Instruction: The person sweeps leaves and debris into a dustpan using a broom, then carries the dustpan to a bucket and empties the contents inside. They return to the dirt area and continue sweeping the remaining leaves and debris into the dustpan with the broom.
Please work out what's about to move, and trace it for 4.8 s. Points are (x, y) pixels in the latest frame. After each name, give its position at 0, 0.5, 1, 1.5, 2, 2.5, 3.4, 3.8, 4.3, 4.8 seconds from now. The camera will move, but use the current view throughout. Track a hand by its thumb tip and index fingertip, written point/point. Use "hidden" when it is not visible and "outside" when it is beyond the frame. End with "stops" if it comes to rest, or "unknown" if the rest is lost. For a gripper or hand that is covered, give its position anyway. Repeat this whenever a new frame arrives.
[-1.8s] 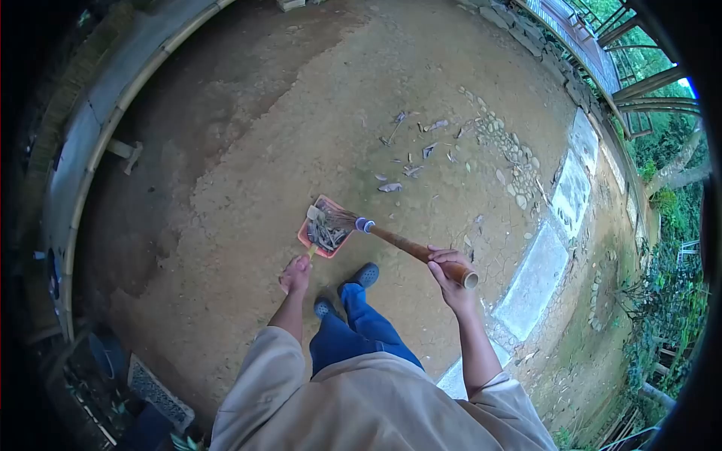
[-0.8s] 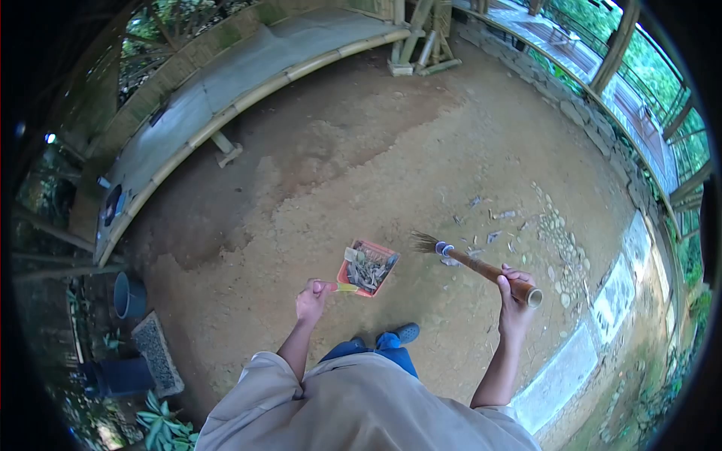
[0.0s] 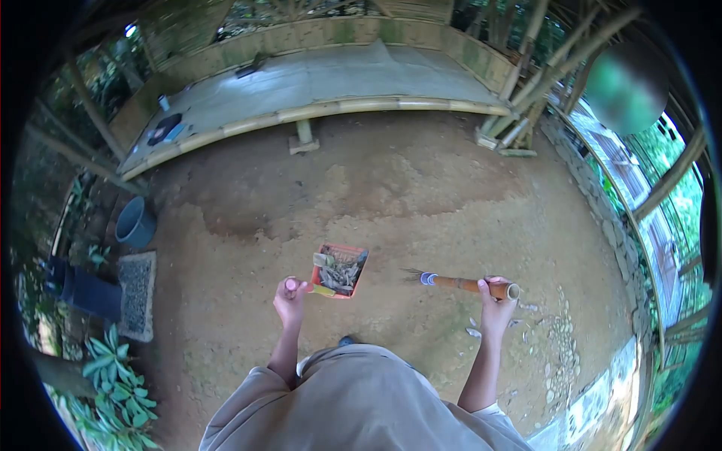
orange long-handled dustpan: (337, 272) (249, 250) (189, 239) (146, 237) (121, 245) (101, 238) (81, 206) (77, 199) (91, 197) (92, 199)
bamboo-handled broom: (460, 283) (325, 227) (226, 197) (172, 187) (125, 195) (104, 196) (94, 185) stops
pile of dry leaves and debris: (340, 274) (205, 235) (151, 214) (115, 213) (89, 227) (73, 221) (63, 189) (60, 186) (75, 187) (76, 188)
left hand: (304, 284)/(296, 280) (236, 275)/(227, 274) (179, 271)/(172, 272) (145, 266)/(141, 271) (119, 266)/(116, 270) (99, 256)/(97, 259) (77, 218)/(74, 218) (79, 206)/(78, 201) (93, 205)/(92, 202) (93, 207)/(91, 205)
right hand: (481, 284)/(491, 280) (341, 221)/(345, 208) (233, 190)/(234, 179) (176, 180)/(175, 172) (126, 189)/(125, 182) (105, 190)/(104, 185) (95, 180)/(95, 177) stops

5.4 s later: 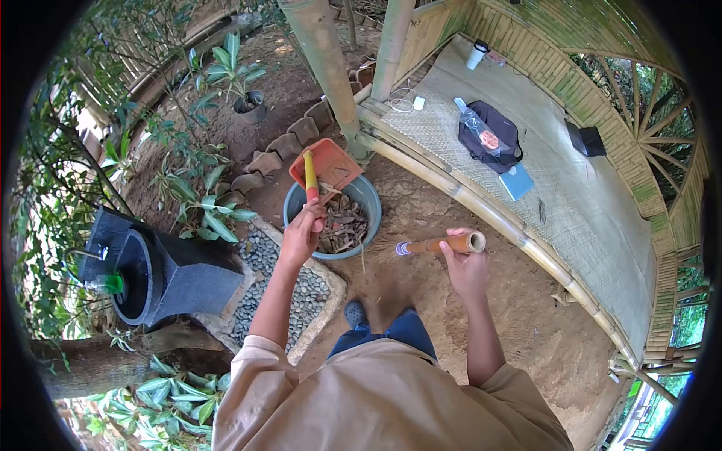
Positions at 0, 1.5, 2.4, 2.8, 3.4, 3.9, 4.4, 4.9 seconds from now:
orange long-handled dustpan: (324, 169) (315, 181) (352, 217) (425, 272) (525, 409) outside outside outside
bamboo-handled broom: (432, 245) (441, 258) (456, 274) (506, 336) outside outside outside outside
left hand: (317, 225)/(321, 215) (311, 229)/(315, 223) (327, 217)/(320, 204) (406, 258)/(402, 240) (535, 388)/(543, 377) (555, 429)/(565, 424) (566, 447)/(574, 443) outside
right hand: (444, 244)/(453, 233) (454, 254)/(463, 244) (471, 273)/(481, 265) (516, 337)/(526, 333) outside outside outside outside

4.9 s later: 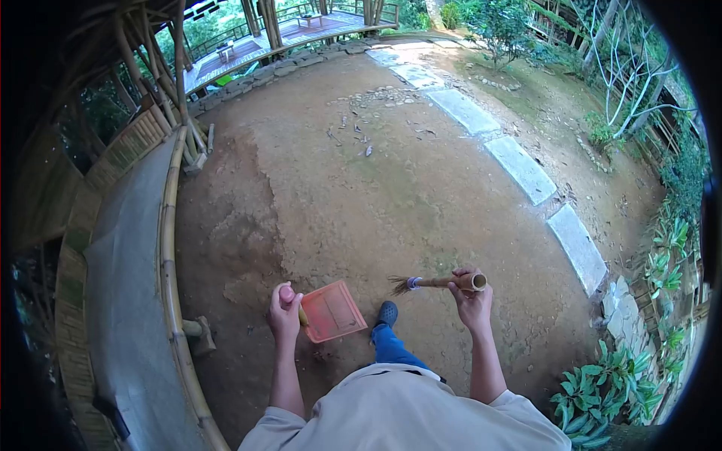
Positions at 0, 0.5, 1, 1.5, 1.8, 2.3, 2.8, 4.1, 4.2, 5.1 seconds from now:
orange long-handled dustpan: (329, 312) (342, 212) (353, 148) (340, 103) (340, 98) (341, 93) (333, 99) (327, 112) stops
bamboo-handled broom: (438, 282) (434, 185) (412, 127) (387, 89) (385, 78) (379, 68) (368, 76) (342, 76) stops
left hand: (301, 296)/(288, 285) (293, 211)/(283, 203) (305, 144)/(298, 139) (314, 105)/(309, 102) (320, 100)/(315, 97) (324, 94)/(319, 91) (318, 100)/(314, 99) (316, 115)/(312, 114) (315, 116)/(312, 115) (311, 112)/(308, 111)
right hand: (451, 285)/(458, 275) (442, 189)/(447, 181) (419, 128)/(422, 123) (395, 91)/(397, 86) (391, 80)/(392, 76) (382, 72)/(382, 68) (370, 79)/(373, 78) (345, 76)/(346, 75) stops

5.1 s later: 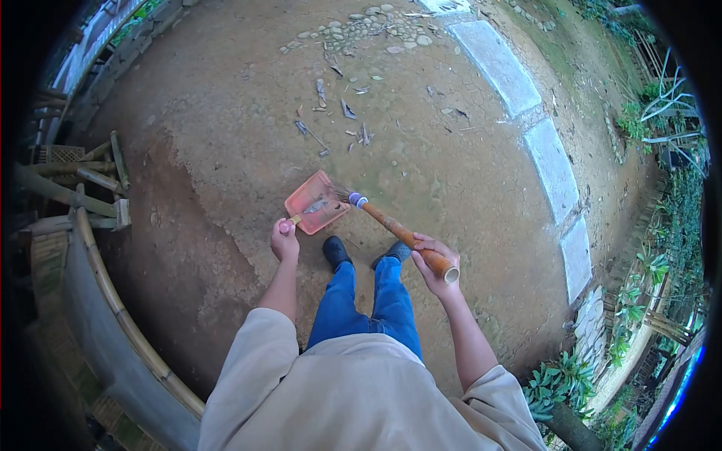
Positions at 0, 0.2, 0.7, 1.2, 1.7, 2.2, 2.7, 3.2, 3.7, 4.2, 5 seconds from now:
orange long-handled dustpan: (316, 204) (317, 204) (342, 195) (352, 198) (339, 204) (308, 195) (282, 175) (280, 175) (278, 176) (278, 172) (284, 147)
bamboo-handled broom: (396, 229) (410, 229) (466, 219) (457, 234) (449, 234) (417, 185) (372, 127) (362, 132) (342, 112) (341, 125) (328, 81)
left hand: (293, 225)/(284, 218) (296, 224)/(287, 218) (325, 217)/(317, 207) (333, 217)/(324, 209) (317, 219)/(308, 209) (286, 213)/(276, 206) (270, 199)/(260, 193) (268, 198)/(257, 192) (267, 201)/(255, 196) (261, 196)/(250, 194) (267, 178)/(256, 178)
right hand: (414, 255)/(417, 246) (427, 256)/(431, 247) (476, 246)/(482, 242) (475, 259)/(480, 253) (467, 260)/(471, 253) (438, 208)/(442, 201) (388, 149)/(391, 142) (389, 143)/(390, 137) (358, 131)/(360, 125) (369, 136)/(370, 129) (347, 95)/(348, 90)

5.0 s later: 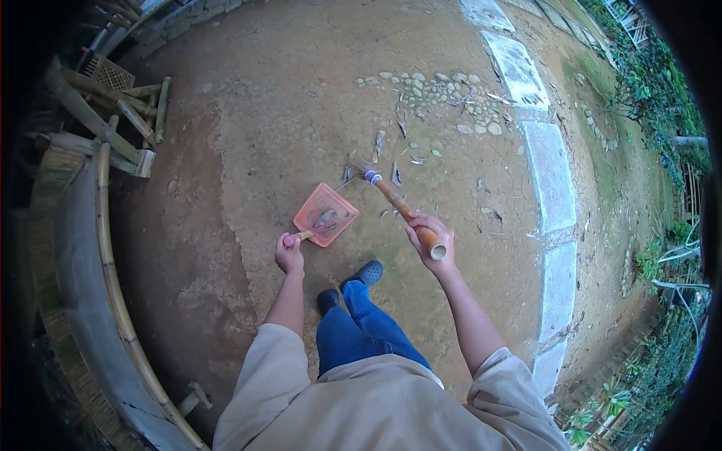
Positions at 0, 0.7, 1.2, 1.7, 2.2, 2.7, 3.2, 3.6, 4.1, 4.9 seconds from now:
orange long-handled dustpan: (325, 215) (321, 211) (316, 207) (301, 197) (295, 165) (297, 154) (302, 154) (312, 159) (335, 192) (347, 202)
bamboo-handled broom: (398, 204) (421, 218) (383, 223) (363, 212) (350, 177) (357, 132) (353, 147) (382, 186) (419, 264) (400, 276)
left hand: (298, 239)/(287, 233) (297, 232)/(287, 223) (294, 232)/(285, 223) (280, 212)/(274, 204) (271, 182)/(267, 172) (276, 174)/(271, 163) (276, 172)/(271, 162) (282, 178)/(280, 166) (302, 198)/(303, 184) (317, 210)/(316, 197)
right hand: (409, 230)/(413, 225) (443, 244)/(448, 238) (396, 252)/(402, 246) (388, 245)/(395, 239) (358, 211)/(365, 207) (360, 157)/(366, 152) (372, 174)/(377, 170) (396, 226)/(404, 224) (416, 297)/(423, 299) (401, 308)/(409, 308)

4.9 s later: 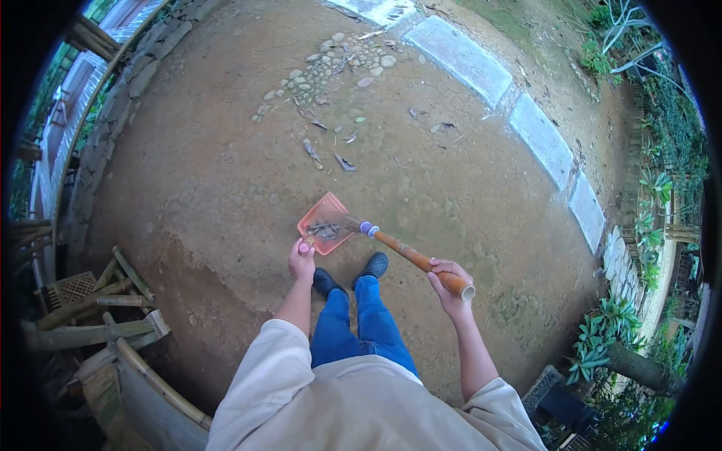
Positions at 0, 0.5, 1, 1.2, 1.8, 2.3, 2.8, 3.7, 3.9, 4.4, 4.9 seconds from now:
orange long-handled dustpan: (327, 224) (325, 225) (322, 226) (322, 227) (320, 218) (317, 219) (308, 215) (306, 194) (301, 193) (283, 181) (282, 183)
bamboo-handled broom: (410, 254) (424, 235) (397, 260) (409, 256) (403, 222) (404, 255) (410, 212) (381, 192) (386, 176) (349, 128) (350, 157)
left hand: (312, 250)/(303, 240) (309, 252)/(300, 243) (310, 252)/(301, 243) (308, 250)/(299, 242) (309, 242)/(300, 235) (306, 244)/(296, 235) (292, 235)/(283, 228) (287, 219)/(277, 214) (277, 218)/(266, 214) (271, 205)/(261, 201) (266, 210)/(256, 205)
right hand: (430, 275)/(435, 271) (442, 263)/(448, 259) (418, 287)/(423, 282) (432, 284)/(439, 281) (414, 244)/(419, 241) (431, 279)/(436, 276) (432, 232)/(437, 227) (410, 207)/(414, 202) (416, 192)/(420, 187) (361, 148)/(364, 141) (376, 169)/(379, 163)

